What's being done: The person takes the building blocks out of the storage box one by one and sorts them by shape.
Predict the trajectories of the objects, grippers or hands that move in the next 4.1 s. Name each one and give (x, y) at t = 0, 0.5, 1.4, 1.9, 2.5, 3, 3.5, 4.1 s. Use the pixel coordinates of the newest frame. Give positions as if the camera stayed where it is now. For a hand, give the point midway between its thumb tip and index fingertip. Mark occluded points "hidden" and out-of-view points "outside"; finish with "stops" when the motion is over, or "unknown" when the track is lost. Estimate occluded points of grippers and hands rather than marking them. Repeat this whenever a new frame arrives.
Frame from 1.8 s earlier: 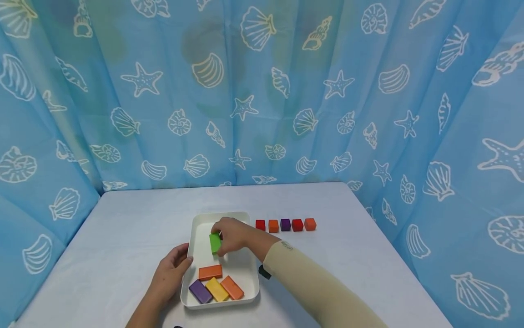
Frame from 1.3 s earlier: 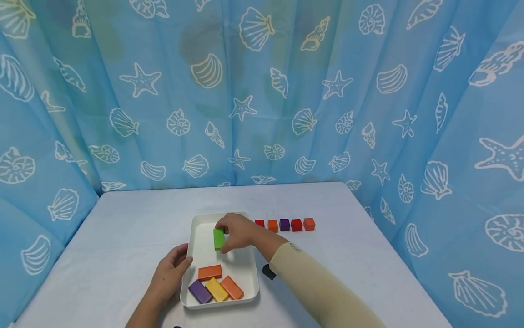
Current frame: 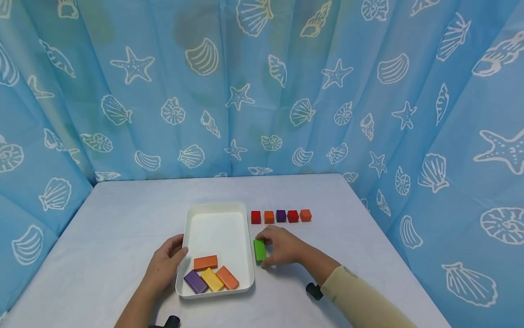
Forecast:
right hand: (262, 249) (261, 253) (263, 249) (267, 252) (236, 248) (209, 258) stops

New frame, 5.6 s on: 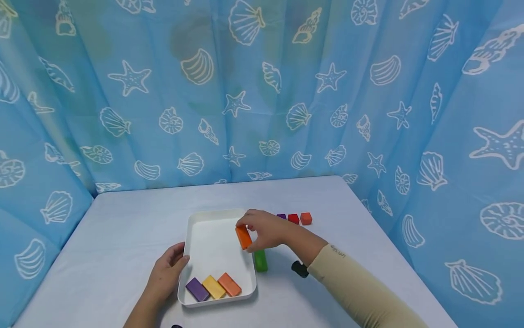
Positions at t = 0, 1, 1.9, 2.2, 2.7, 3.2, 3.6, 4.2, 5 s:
orange rectangular block: (243, 237) (275, 256) (270, 254) stops
orange rectangular block: (229, 285) (229, 285) (229, 285) (229, 285) (229, 285) (223, 279) (220, 277) (224, 270) (256, 256)
right hand: (246, 238) (276, 257) (273, 254) (258, 246) (227, 260) (227, 279) (223, 276) (226, 270) (255, 254)

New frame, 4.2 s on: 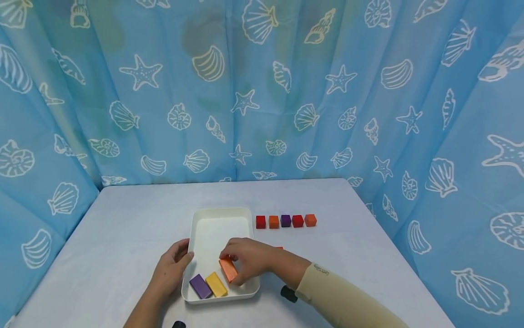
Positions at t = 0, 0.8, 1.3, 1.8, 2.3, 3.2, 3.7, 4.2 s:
orange rectangular block: (228, 269) (262, 256) (293, 256) stops
right hand: (231, 268) (261, 254) (290, 255) (292, 255) (292, 256) (275, 248) (252, 248) (226, 263)

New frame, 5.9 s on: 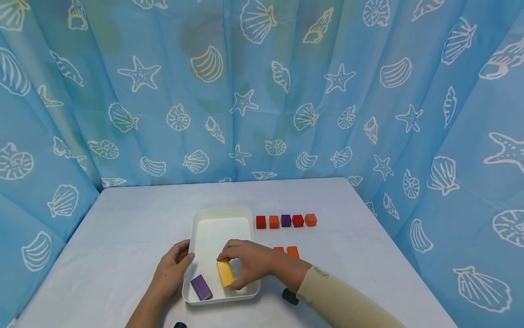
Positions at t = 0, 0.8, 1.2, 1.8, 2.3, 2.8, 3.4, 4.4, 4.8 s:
yellow rectangular block: (225, 272) (259, 251) (283, 250) (306, 251) stops
right hand: (227, 271) (260, 251) (282, 249) (304, 251) (307, 253) (307, 254) (293, 247) (227, 265) (211, 279)

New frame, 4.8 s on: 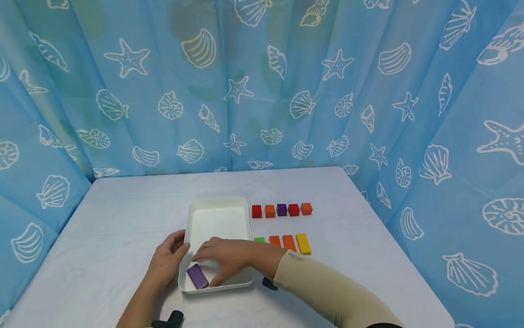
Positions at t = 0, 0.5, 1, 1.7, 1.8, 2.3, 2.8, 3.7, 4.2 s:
purple rectangular block: (197, 276) (195, 272) (199, 272) (219, 255) (222, 250) (249, 236) (289, 232) (316, 241) (316, 241)
right hand: (208, 269) (201, 269) (205, 268) (223, 253) (227, 250) (253, 237) (290, 233) (315, 241) (315, 241)

